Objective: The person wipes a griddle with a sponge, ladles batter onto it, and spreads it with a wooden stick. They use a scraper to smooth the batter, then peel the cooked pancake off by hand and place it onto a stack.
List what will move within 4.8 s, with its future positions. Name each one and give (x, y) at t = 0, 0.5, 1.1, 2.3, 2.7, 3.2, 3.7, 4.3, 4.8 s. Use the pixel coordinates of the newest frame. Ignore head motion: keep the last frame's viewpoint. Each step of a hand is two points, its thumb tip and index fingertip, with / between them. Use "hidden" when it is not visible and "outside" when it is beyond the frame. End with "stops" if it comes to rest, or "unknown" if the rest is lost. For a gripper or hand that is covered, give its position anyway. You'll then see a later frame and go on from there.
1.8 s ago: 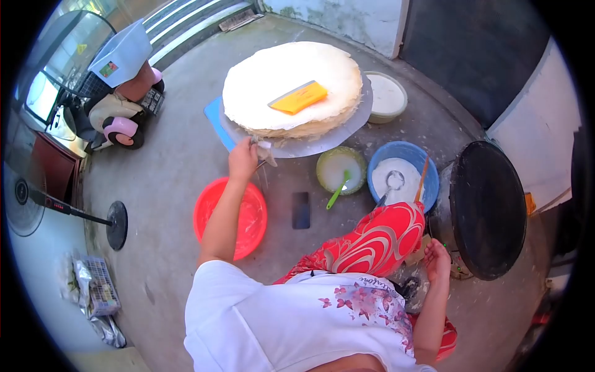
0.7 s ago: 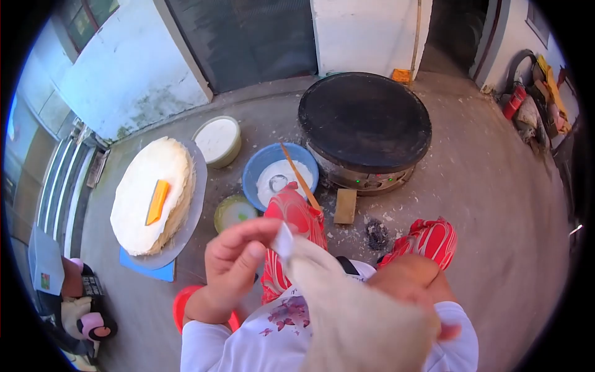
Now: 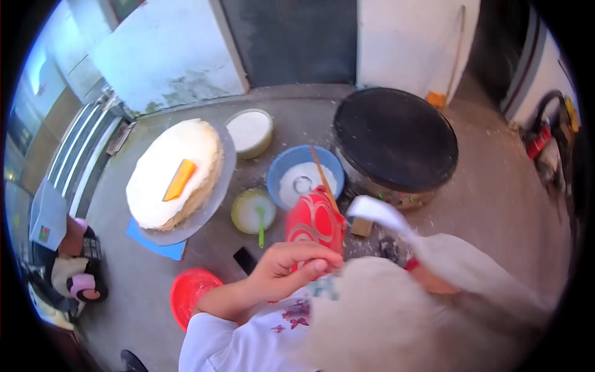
beige cloth: (409, 321) (416, 331) (362, 327) (296, 271) (181, 241) (168, 240) stops
flat wooden spreading stick: (325, 182) (325, 182) (325, 182) (325, 182) (325, 182) (325, 182) (323, 178) (339, 181) (351, 177)
left hand: (324, 265)/(339, 261) (323, 255)/(338, 252) (316, 249)/(330, 246) (246, 235)/(293, 223) (162, 238)/(161, 233) (165, 237)/(154, 240) (245, 233)/(239, 221) (296, 193)/(304, 197) (288, 205)/(286, 207)
right hand: outside (453, 352)/outside (398, 344)/(383, 340) (297, 295)/(283, 257) (300, 245)/(291, 233) (350, 185)/(348, 182) (331, 208)/(340, 204) (374, 220)/(374, 219) (382, 223)/(382, 220)

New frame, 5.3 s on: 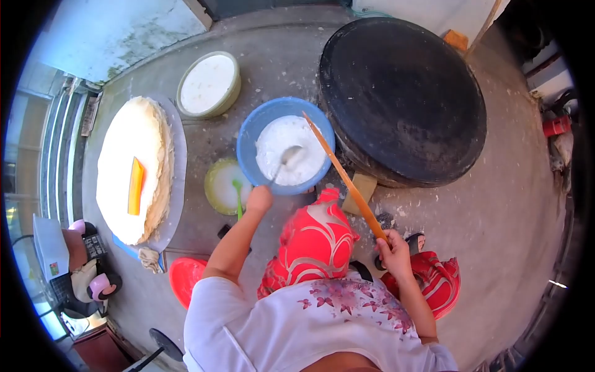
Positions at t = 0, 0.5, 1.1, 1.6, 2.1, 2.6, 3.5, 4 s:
flat wooden spreading stick: (346, 179) (342, 179) (350, 169) (351, 161) (379, 166) (403, 129) (383, 92) (382, 107)
metal ladle: (280, 167) (257, 159) (288, 182) (257, 171) (275, 188) (272, 125) (331, 82) (334, 40)
left hand: (265, 188)/(262, 191) (251, 185)/(251, 186) (277, 193)/(286, 199) (245, 204)/(257, 203) (268, 206)/(273, 201) (261, 157)/(269, 137) (343, 109)/(334, 92) (331, 48)/(339, 44)
right hand: (378, 241)/(378, 237) (377, 241)/(377, 236) (380, 238)/(379, 233) (393, 235)/(393, 229) (407, 245)/(408, 240) (433, 203)/(438, 179) (415, 144)/(413, 124) (423, 154)/(416, 136)

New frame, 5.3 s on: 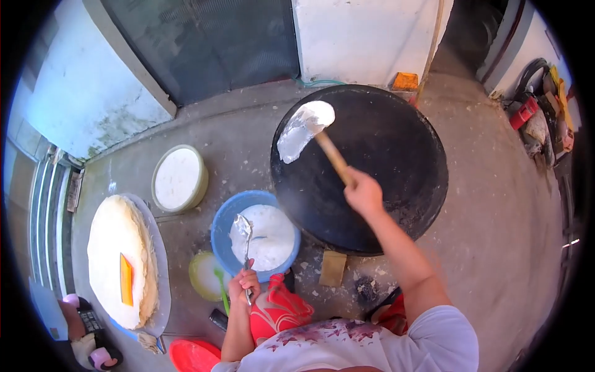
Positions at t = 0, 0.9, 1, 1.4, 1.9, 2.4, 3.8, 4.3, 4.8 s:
flat wooden spreading stick: (332, 153) (356, 133) (332, 148) (356, 129) (384, 137) (361, 142) (418, 149) (427, 154) (378, 155)
right hand: (351, 184)/(351, 166) (368, 169)/(371, 151) (356, 188)/(353, 170) (366, 156)/(368, 142) (391, 175)/(398, 156) (375, 188)/(379, 165) (428, 168)/(422, 164) (432, 180)/(431, 173) (392, 176)/(389, 169)

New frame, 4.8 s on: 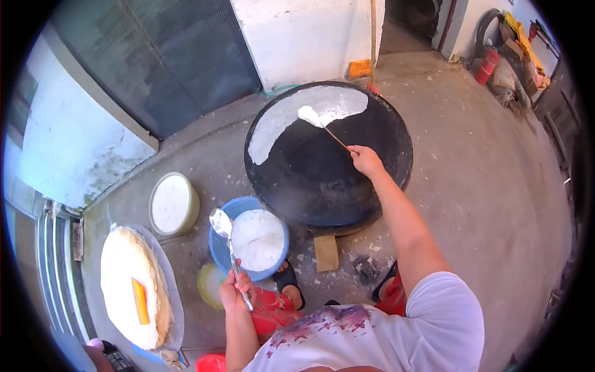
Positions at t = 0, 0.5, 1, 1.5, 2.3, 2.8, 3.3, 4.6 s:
flat wooden spreading stick: (335, 138) (326, 144) (332, 148) (304, 169) (304, 209) (248, 183) (269, 198) (305, 228)
metal ladle: (232, 256) (232, 258) (230, 260) (229, 263) (225, 269) (221, 273) (217, 275) (222, 272)
left hand: (231, 270)/(237, 262) (229, 271)/(235, 262) (229, 273)/(236, 265) (227, 275)/(233, 267) (223, 279)/(229, 271) (218, 284)/(224, 275) (213, 286)/(220, 278) (221, 282)/(227, 275)
right hand: (353, 153)/(350, 148) (353, 161)/(349, 155) (355, 170)/(352, 164) (340, 183)/(335, 177) (341, 237)/(339, 228) (267, 224)/(264, 203) (273, 237)/(277, 214) (315, 265)/(321, 240)

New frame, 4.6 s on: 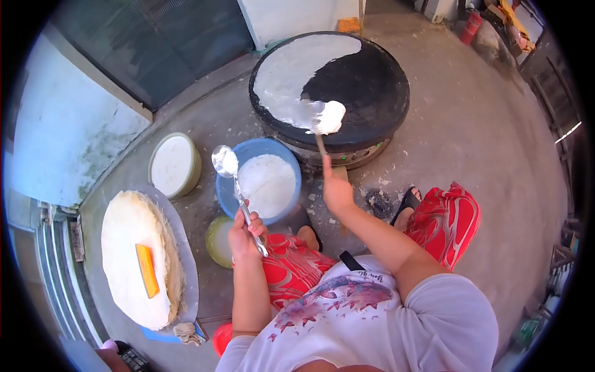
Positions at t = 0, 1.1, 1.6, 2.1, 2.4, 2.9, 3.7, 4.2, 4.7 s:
flat wooden spreading stick: (321, 146) (379, 118) (368, 136) (398, 109) (381, 85) (393, 77) (385, 69) (398, 70) (351, 77)
metal ladle: (241, 199) (259, 185) (267, 177) (278, 167) (278, 163) (281, 157) (279, 157) (270, 168) (264, 175)
left hand: (240, 212)/(246, 201) (257, 198)/(265, 190) (264, 188)/(272, 180) (275, 179)/(281, 170) (275, 174)/(281, 166) (279, 170)/(285, 162) (277, 169)/(283, 161) (268, 182)/(274, 173) (263, 188)/(269, 179)
right hand: (335, 184)/(339, 156) (393, 154)/(393, 135) (403, 162)/(395, 148) (429, 131)/(421, 119) (415, 105)/(406, 94) (425, 92)/(415, 82) (399, 77)/(395, 75) (405, 86)/(401, 83) (371, 88)/(367, 84)

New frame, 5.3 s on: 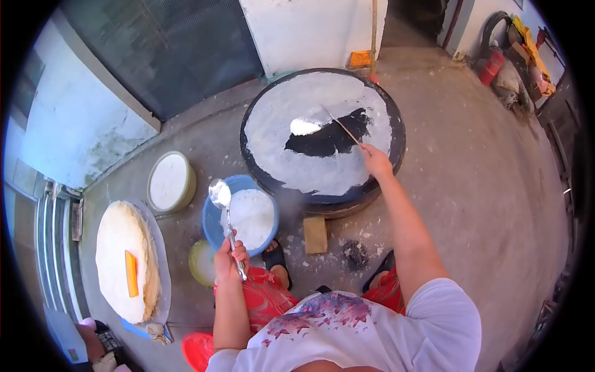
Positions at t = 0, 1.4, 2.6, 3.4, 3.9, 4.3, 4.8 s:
flat wooden spreading stick: (344, 128) (317, 167) (394, 147) (389, 147) (357, 177) (341, 181) (327, 186)
metal ladle: (230, 227) (227, 231) (231, 227) (238, 226) (239, 228) (254, 228) (284, 203)
left hand: (227, 239)/(235, 232) (225, 240)/(232, 234) (227, 238)/(235, 232) (234, 238)/(241, 233) (234, 240)/(243, 234) (248, 249)/(255, 238) (285, 219)/(287, 207)
right hand: (360, 154)/(357, 150) (345, 201)/(339, 185) (400, 167)/(401, 158) (398, 178)/(395, 172) (371, 198)/(368, 191) (359, 203)/(356, 196) (344, 210)/(340, 204)

